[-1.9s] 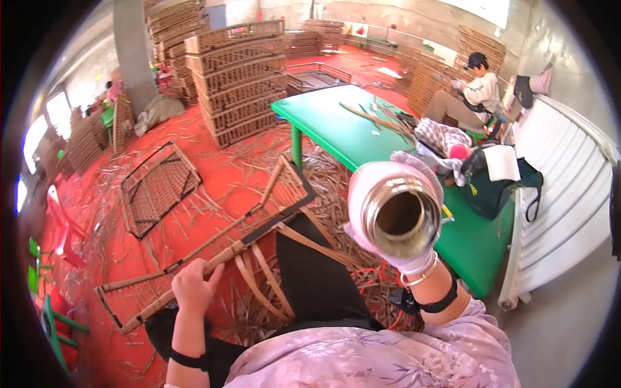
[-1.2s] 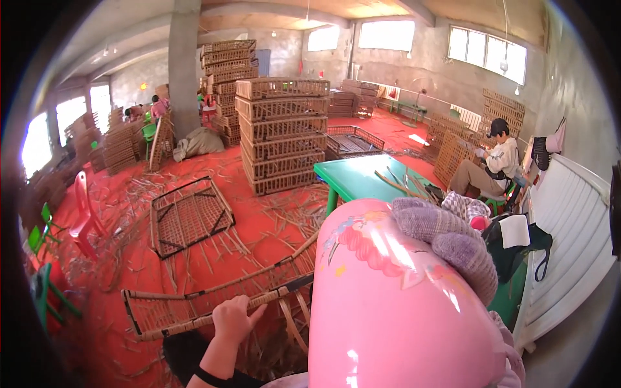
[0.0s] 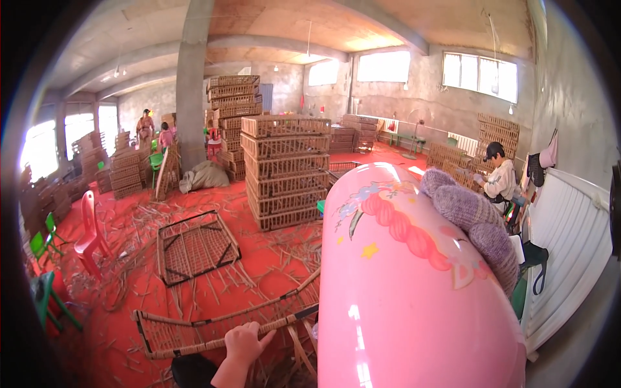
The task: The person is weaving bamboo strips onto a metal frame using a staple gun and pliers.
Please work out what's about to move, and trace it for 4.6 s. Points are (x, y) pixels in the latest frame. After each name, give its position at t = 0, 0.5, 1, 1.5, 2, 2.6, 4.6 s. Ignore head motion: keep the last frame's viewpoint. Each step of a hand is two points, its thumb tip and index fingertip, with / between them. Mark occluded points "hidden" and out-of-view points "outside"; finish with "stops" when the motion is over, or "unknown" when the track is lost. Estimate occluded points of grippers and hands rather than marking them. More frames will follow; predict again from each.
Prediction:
pink thermos bottle: (417, 286) (439, 287) (452, 281) (431, 299) (382, 310) (456, 284) (483, 306)
partly woven metal basket frame: (243, 322) (244, 321) (244, 320) (244, 320) (255, 316) (269, 316) (241, 317)
right hand: (392, 255)/(415, 205) (403, 253)/(427, 202) (403, 251)/(427, 200) (397, 270)/(423, 219) (377, 312)/(394, 274) (448, 294)/(468, 273) (291, 335)/(283, 327)

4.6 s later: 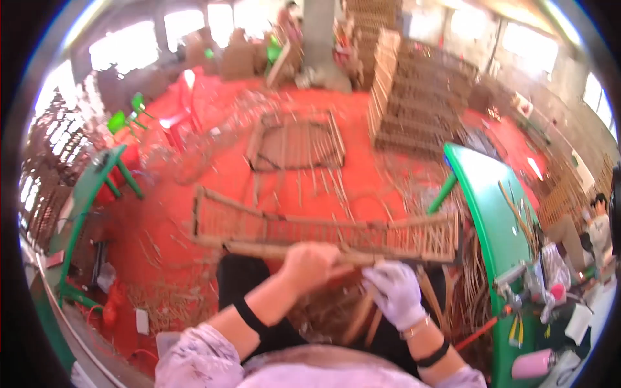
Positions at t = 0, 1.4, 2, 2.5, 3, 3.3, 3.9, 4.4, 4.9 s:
partly woven metal basket frame: (325, 239) (316, 244) (331, 245) (349, 248) (365, 250) (374, 252) stops
bamboo wrapping strip: (359, 318) (357, 224) (376, 252) (362, 200) (408, 227) hidden hidden hidden hidden
left hand: (348, 264)/(326, 257) (366, 274)/(352, 263) (365, 275)/(353, 261) (369, 271)/(371, 255) (365, 266)/(362, 252) (368, 266)/(360, 254) (364, 262)/(356, 255) (364, 263)/(360, 258) (364, 262)/(362, 256)
right hand: (372, 285)/(369, 272) (398, 230)/(408, 260) (367, 208)/(373, 217) (354, 214)/(358, 219) (400, 241)/(399, 235) (371, 293)/(376, 279) (359, 292)/(368, 274) (357, 296)/(370, 277) (358, 293)/(374, 270)

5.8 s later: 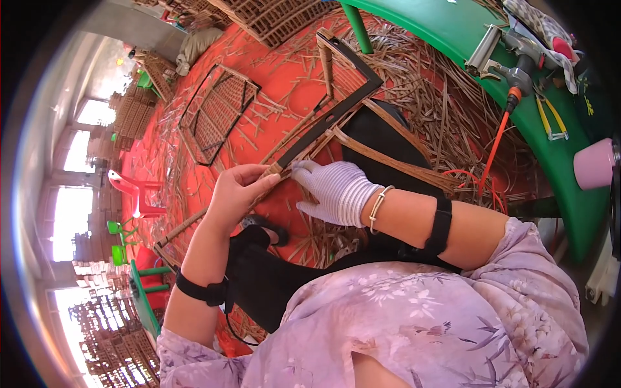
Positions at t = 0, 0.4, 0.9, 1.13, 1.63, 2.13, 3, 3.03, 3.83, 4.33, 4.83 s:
left hand: (275, 178)/(275, 172) (275, 176)/(275, 171) (284, 182)/(275, 170) (284, 182)/(275, 170) (287, 179)/(277, 171) (287, 180)/(277, 170) (283, 185)/(281, 177) (283, 184)/(283, 176) (287, 182)/(284, 178) (285, 184)/(284, 180) (281, 178)/(269, 164)
right hand: (305, 203)/(301, 171) (306, 206)/(302, 175) (302, 194)/(302, 168) (300, 186)/(299, 165) (297, 178)/(296, 164) stops

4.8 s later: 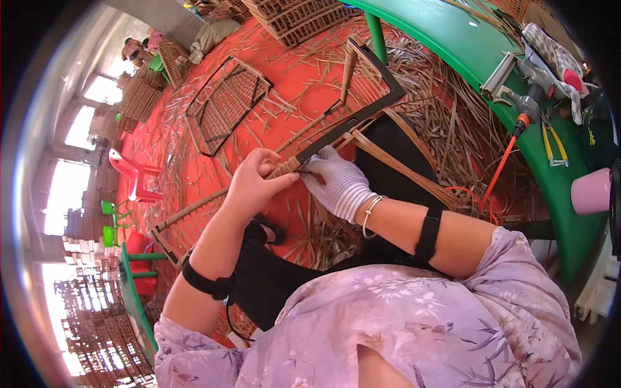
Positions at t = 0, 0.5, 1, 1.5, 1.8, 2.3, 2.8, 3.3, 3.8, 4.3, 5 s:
left hand: (293, 175)/(281, 160) (292, 176)/(289, 161) (299, 181)/(292, 164) (288, 183)/(284, 164) (293, 179)/(286, 163) (298, 177)/(296, 162) (297, 179)/(295, 162) (297, 177)/(292, 160) (296, 180)/(290, 174) (285, 174)/(277, 162) (299, 174)/(288, 171)
right hand: (307, 177)/(305, 167) (305, 179)/(307, 167) (311, 178)/(311, 165) (302, 184)/(300, 174) (308, 177)/(306, 168) (320, 181)/(314, 169) (312, 177)/(309, 166) (312, 172)/(311, 167) (318, 166)/(317, 159) (316, 176)/(315, 165) (319, 195)/(313, 173)

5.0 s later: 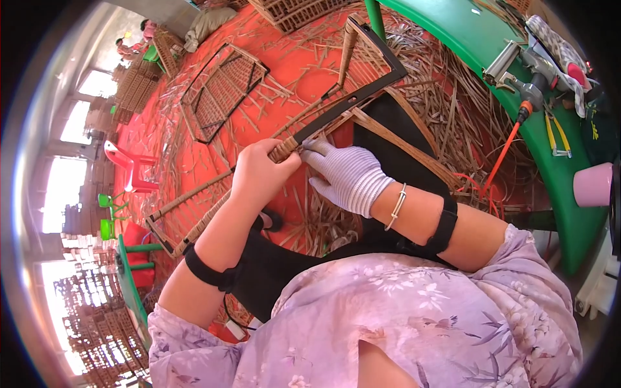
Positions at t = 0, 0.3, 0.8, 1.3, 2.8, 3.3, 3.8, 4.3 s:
partly woven metal basket frame: (279, 142) (282, 138) (281, 134) (281, 135) (270, 147) (256, 157) (243, 166) (243, 166)
bamboo wrapping strip: hidden hidden hidden hidden hidden (314, 166) (354, 196) (327, 211)
left hand: (295, 157)/(283, 154) (293, 156)/(284, 155) (294, 157)/(284, 145) (294, 157)/(284, 145) (303, 156)/(291, 140) (296, 167)/(284, 138) (330, 180)/(324, 164) (336, 210)/(329, 192)
right hand: (316, 178)/(309, 156) (319, 184)/(316, 165) (315, 172)/(314, 162) (315, 151)/(308, 141) (317, 154)/(318, 148) (320, 177)/(346, 182) (428, 173)/(437, 200) (335, 193)/(300, 171)

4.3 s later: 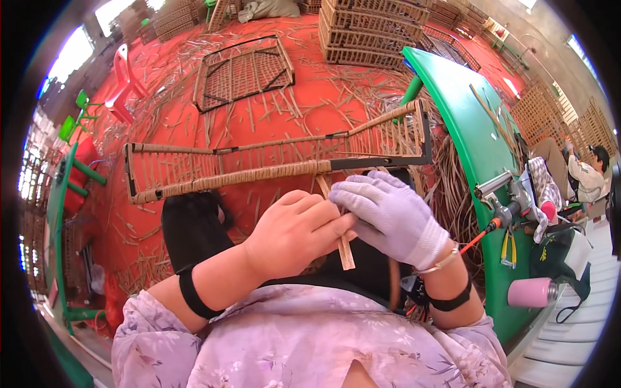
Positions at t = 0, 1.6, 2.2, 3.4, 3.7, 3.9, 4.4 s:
partly woven metal basket frame: (281, 160) (301, 158) (301, 157) (300, 153) (297, 151) stops
bamboo wrapping strip: (342, 238) (363, 138) (361, 136) (363, 134) (364, 136) (370, 140) (375, 137)
left hand: (348, 239)/(353, 223) (298, 178)/(304, 161) (300, 172)/(298, 168) (301, 171)/(304, 167) (302, 172)/(306, 163) (303, 174)/(302, 162) (302, 173)/(296, 164)
right hand: (352, 226)/(338, 195) (377, 149)/(373, 179) (369, 150)/(352, 175) (372, 150)/(359, 175) (381, 148)/(380, 177) (388, 148)/(392, 178) (390, 143)/(395, 175)

